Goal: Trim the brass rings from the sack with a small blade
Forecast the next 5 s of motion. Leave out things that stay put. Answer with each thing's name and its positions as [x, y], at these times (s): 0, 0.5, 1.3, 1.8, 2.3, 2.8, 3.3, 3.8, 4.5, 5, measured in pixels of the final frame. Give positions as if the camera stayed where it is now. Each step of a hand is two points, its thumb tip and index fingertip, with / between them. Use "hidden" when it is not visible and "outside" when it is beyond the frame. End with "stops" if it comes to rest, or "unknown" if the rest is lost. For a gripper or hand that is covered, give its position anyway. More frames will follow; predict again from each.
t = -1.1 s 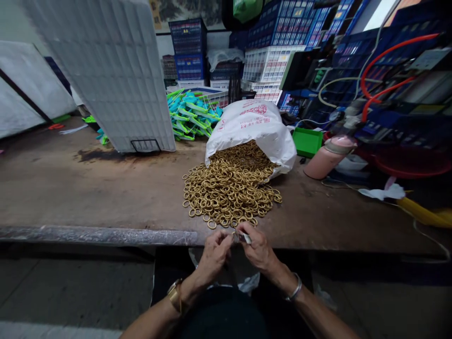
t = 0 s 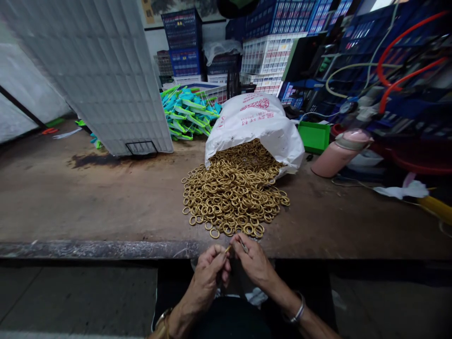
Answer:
small blade with white-wrapped handle: [243, 246] [233, 255] [237, 239] [244, 231] [248, 237] [240, 240] [236, 249] [231, 252] [230, 253] [243, 244]
brass ring: [227, 250] [225, 254] [222, 262] [218, 254] hidden hidden hidden hidden hidden hidden
brass ring: hidden hidden hidden hidden [230, 244] [227, 244] [225, 245] [221, 249] [220, 251] [227, 268]
left hand: [226, 251]/[228, 259] [225, 251]/[225, 259] [222, 257]/[223, 260] [221, 240]/[224, 242] [229, 237]/[229, 240] [227, 245]/[229, 255] [223, 246]/[225, 255] [222, 248]/[222, 256] [222, 253]/[221, 262] [225, 272]/[230, 285]
right hand: [233, 242]/[231, 250] [240, 260]/[230, 255] [245, 242]/[240, 230] [248, 234]/[241, 231] [230, 240]/[236, 248] [227, 238]/[231, 248] [232, 250]/[229, 254] [237, 256]/[227, 251] [237, 261]/[226, 254] [252, 251]/[244, 242]

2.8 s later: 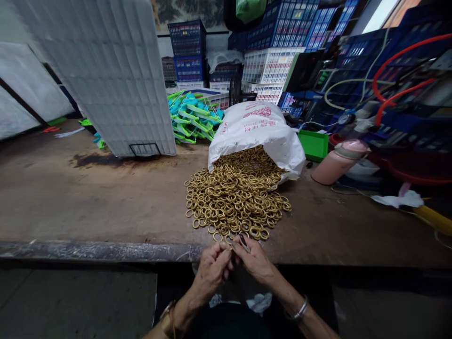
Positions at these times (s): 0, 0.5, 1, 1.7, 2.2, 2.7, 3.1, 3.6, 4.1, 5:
small blade with white-wrapped handle: [244, 244] [240, 254] [234, 256] [233, 258] [246, 249] [245, 237] [248, 247] [241, 242] [242, 249] [232, 260]
brass ring: [232, 248] [229, 249] [226, 252] [225, 255] [233, 271] [219, 269] hidden hidden hidden hidden
brass ring: hidden hidden hidden hidden hidden hidden [238, 244] [229, 249] [227, 253] [224, 258]
left hand: [232, 249]/[233, 258] [229, 249]/[229, 258] [227, 252]/[226, 260] [227, 256]/[225, 266] [232, 275]/[236, 289] [222, 252]/[223, 257] [229, 247]/[230, 249] [231, 252]/[234, 264] [225, 251]/[227, 261] [225, 257]/[223, 267]
right hand: [231, 242]/[235, 252] [236, 254]/[232, 258] [241, 260]/[231, 255] [241, 265]/[230, 259] [255, 255]/[247, 247] [254, 240]/[249, 233] [243, 244]/[241, 245] [230, 243]/[232, 252] [232, 244]/[232, 253] [241, 270]/[229, 259]

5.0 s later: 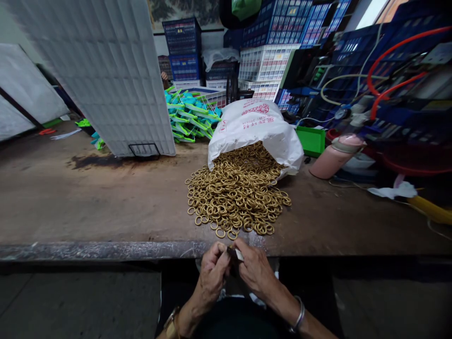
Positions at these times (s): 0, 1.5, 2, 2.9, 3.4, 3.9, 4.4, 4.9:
small blade with white-wrapped handle: [236, 254] [230, 241] [245, 235] [247, 235] [237, 250] [230, 246] [218, 242] [239, 235]
brass ring: [228, 252] [211, 263] hidden hidden hidden hidden hidden hidden
brass ring: hidden hidden [229, 245] [233, 244] [229, 247] [225, 259] [207, 264] hidden
left hand: [229, 251]/[227, 261] [212, 243]/[216, 252] [228, 242]/[229, 247] [233, 245]/[234, 255] [232, 245]/[229, 254] [224, 255]/[225, 267] [209, 252]/[212, 251] [217, 241]/[218, 238]
right hand: [245, 264]/[232, 253] [244, 242]/[234, 237] [230, 242]/[235, 249] [235, 235]/[237, 245] [243, 256]/[233, 252] [241, 253]/[232, 245] [231, 245]/[222, 236] [227, 237]/[231, 246]

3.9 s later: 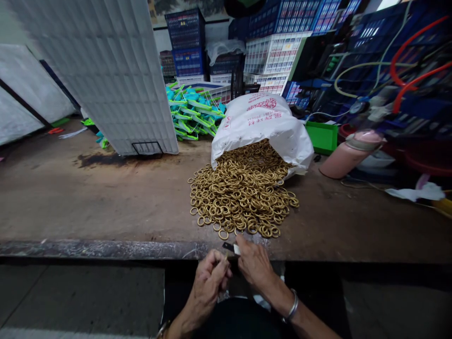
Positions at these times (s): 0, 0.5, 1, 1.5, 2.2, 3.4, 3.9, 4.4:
small blade with white-wrapped handle: [233, 248] [221, 244] [243, 238] [241, 237] [236, 250] [238, 230] [248, 229] [243, 234]
brass ring: hidden [205, 283] hidden hidden hidden [212, 276] hidden hidden
brass ring: [227, 263] [209, 267] hidden hidden hidden hidden hidden hidden
brass ring: hidden hidden [227, 244] [228, 245] [226, 247] [216, 261] hidden hidden
left hand: [227, 259]/[227, 271] [211, 255]/[214, 253] [220, 244]/[221, 240] [229, 245]/[228, 254] [225, 244]/[225, 254] [217, 246]/[220, 252] [227, 241]/[230, 239] [232, 241]/[232, 251]
right hand: [245, 256]/[236, 247] [235, 247]/[225, 237] [230, 240]/[234, 249] [229, 238]/[232, 248] [238, 252]/[231, 251] [246, 234]/[238, 229] [234, 236]/[235, 235] [230, 235]/[235, 243]

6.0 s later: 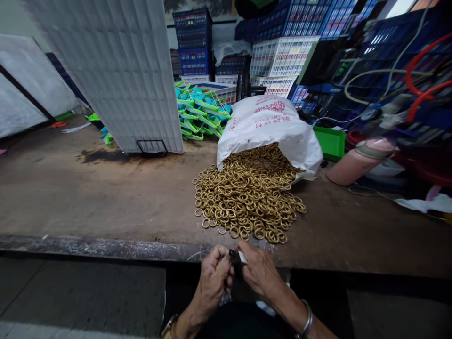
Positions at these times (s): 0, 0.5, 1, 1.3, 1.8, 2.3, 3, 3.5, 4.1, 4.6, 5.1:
small blade with white-wrapped handle: [239, 256] [246, 247] [234, 238] [234, 236] [242, 246] [248, 249] [248, 250] [250, 251] [240, 261] [245, 247] [220, 218]
brass ring: [231, 255] [237, 270] [221, 266] [217, 263] hidden hidden hidden hidden hidden hidden hidden
brass ring: hidden hidden hidden hidden [232, 247] [232, 249] [235, 253] [234, 257] [232, 261] [235, 267] [214, 260]
left hand: [231, 253]/[230, 263] [232, 266]/[233, 276] [222, 256]/[224, 259] [221, 255]/[221, 253] [219, 240]/[221, 248] [232, 249]/[230, 263] [234, 255]/[235, 265] [231, 257]/[230, 266] [233, 259]/[230, 269] [230, 269]/[231, 280] [214, 255]/[217, 252]
right hand: [249, 265]/[237, 256] [257, 258]/[247, 249] [245, 241]/[237, 232] [245, 242]/[236, 234] [238, 246]/[236, 246] [236, 249]/[239, 256] [235, 247]/[240, 258] [239, 249]/[238, 259] [248, 269]/[236, 263] [255, 255]/[244, 247] [231, 220]/[226, 214]

